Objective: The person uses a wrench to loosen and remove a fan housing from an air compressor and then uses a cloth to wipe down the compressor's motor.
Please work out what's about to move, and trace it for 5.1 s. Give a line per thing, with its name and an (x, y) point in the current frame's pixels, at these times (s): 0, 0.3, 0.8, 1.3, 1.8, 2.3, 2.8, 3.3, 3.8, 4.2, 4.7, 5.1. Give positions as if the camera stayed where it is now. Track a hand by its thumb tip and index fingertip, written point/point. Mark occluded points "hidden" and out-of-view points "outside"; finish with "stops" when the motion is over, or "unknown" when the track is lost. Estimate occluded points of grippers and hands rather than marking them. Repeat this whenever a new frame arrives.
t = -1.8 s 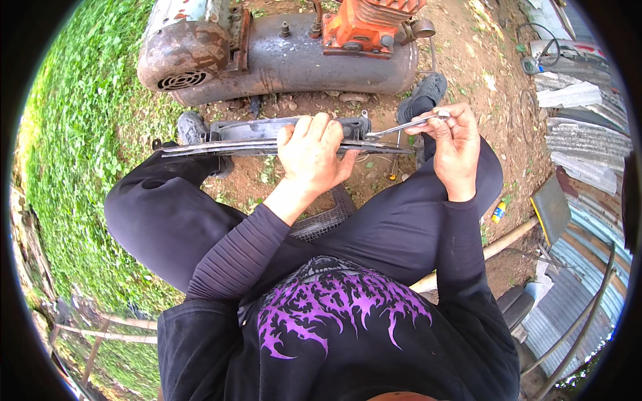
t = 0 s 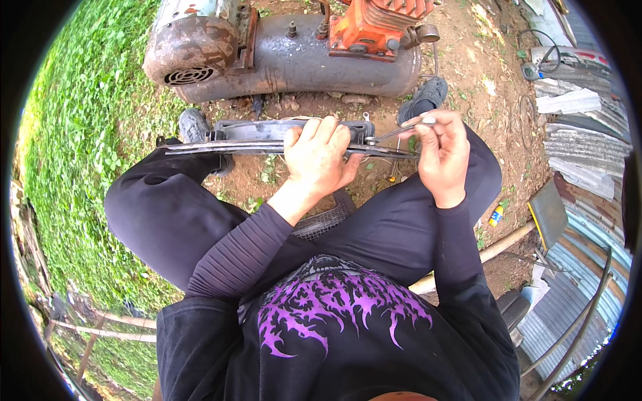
silver wrench: (401, 130) (414, 133) (405, 134) (392, 135) (411, 127) (408, 135) (412, 136) (360, 99) (403, 107) (408, 133) stops
right hand: (421, 126)/(425, 122) (441, 127)/(446, 122) (426, 127)/(433, 126) (404, 130)/(406, 127) (436, 120)/(441, 114) (429, 129)/(435, 121) (436, 132)/(442, 124) (366, 110)/(365, 97) (426, 100)/(435, 92) (432, 126)/(440, 120) (430, 134)/(438, 130) (429, 125)/(435, 121)

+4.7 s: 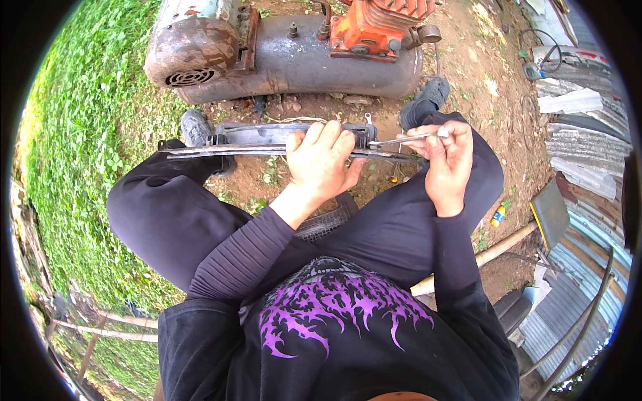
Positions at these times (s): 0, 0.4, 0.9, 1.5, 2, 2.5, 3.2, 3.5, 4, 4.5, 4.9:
silver wrench: (407, 139) (407, 135) (409, 139) (412, 136) (410, 146) (415, 139) (411, 137) (411, 141) (412, 154) (410, 154) (376, 128)
right hand: (431, 136)/(439, 132) (430, 127)/(437, 123) (435, 140)/(429, 135) (439, 127)/(437, 122) (432, 143)/(431, 139) (442, 139)/(443, 135) (435, 126)/(434, 125) (439, 136)/(436, 136) (439, 159)/(437, 158) (432, 155)/(432, 155) (381, 132)/(374, 123)

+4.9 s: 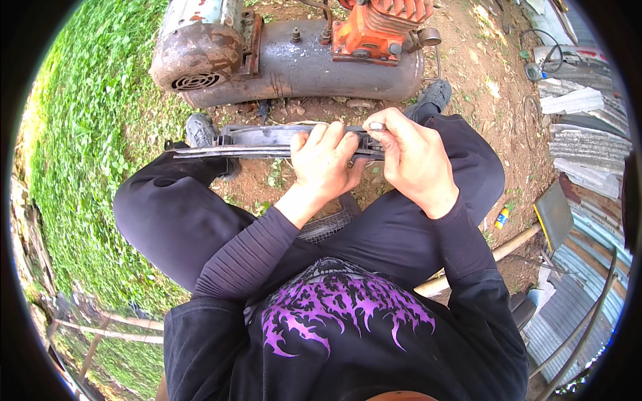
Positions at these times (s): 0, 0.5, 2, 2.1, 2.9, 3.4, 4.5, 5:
silver wrench: (376, 129) (398, 116) (395, 138) (372, 109) (349, 134) (342, 128) (418, 132) (418, 148)
right hand: (381, 133)/(374, 124) (409, 95)/(405, 91) (411, 134)/(408, 132) (374, 119)/(373, 113) (357, 136)/(356, 127) (315, 118)/(331, 116) (437, 122)/(437, 119) (439, 147)/(441, 148)

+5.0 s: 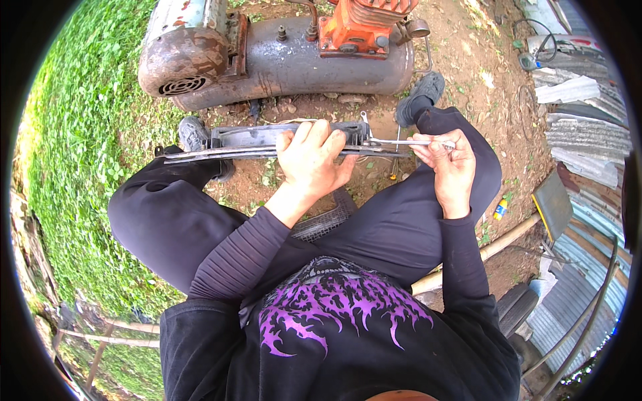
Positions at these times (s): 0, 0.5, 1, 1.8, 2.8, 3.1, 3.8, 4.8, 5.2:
silver wrench: (410, 142) (392, 136) (297, 109) (325, 120) (407, 125) (409, 139) (379, 124) (391, 139) (381, 117)
left hand: (346, 159)/(337, 146) (348, 156)/(337, 146) (347, 156)/(345, 133) (348, 161)/(341, 148) (350, 161)/(339, 153) (349, 159)/(339, 150) (346, 159)/(341, 145) stops
right hand: (431, 141)/(434, 142) (398, 133)/(400, 135) (304, 107)/(314, 102) (318, 113)/(324, 123) (417, 110)/(416, 109) (427, 133)/(429, 133) (385, 116)/(389, 115) (396, 138)/(401, 136) (385, 107)/(385, 104)

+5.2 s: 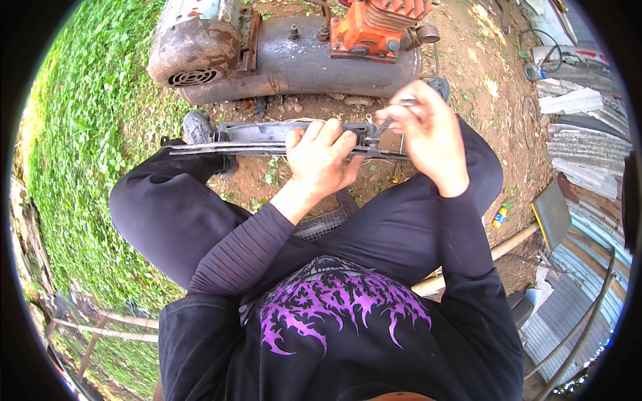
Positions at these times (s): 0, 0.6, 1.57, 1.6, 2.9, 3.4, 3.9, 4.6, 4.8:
silver wrench: (390, 119) (407, 143) (391, 143) (386, 140) (330, 112) (417, 131) (413, 144) stops
right hand: (394, 110)/(394, 107) (423, 142)/(430, 143) (405, 143)/(408, 142) (399, 140)/(402, 137) (334, 116)/(339, 110) (436, 126)/(438, 125) (433, 141)/(438, 144) (432, 146)/(440, 148) (427, 141)/(435, 144)

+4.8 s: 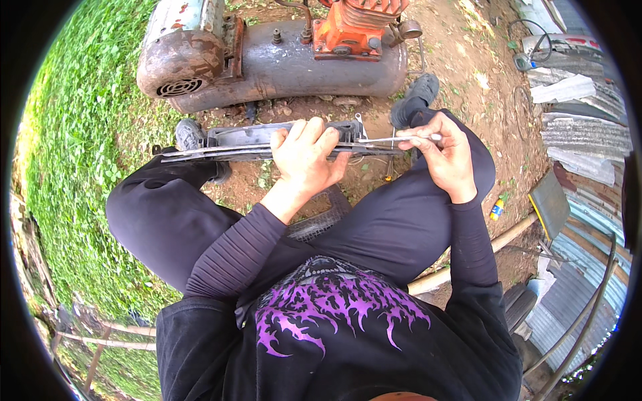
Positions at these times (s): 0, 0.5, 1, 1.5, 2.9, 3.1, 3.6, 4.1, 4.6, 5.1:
silver wrench: (399, 139) (372, 116) (380, 105) (403, 143) (401, 139) (401, 141) (393, 140) (357, 133) (345, 120) (305, 123)
right hand: (414, 135)/(422, 138) (370, 121)/(373, 113) (388, 98)/(389, 96) (421, 139)/(428, 140) (419, 134)/(423, 134) (420, 138)/(425, 139) (410, 135)/(416, 139) (367, 129)/(368, 120) (353, 126)/(350, 117) (335, 130)/(319, 114)

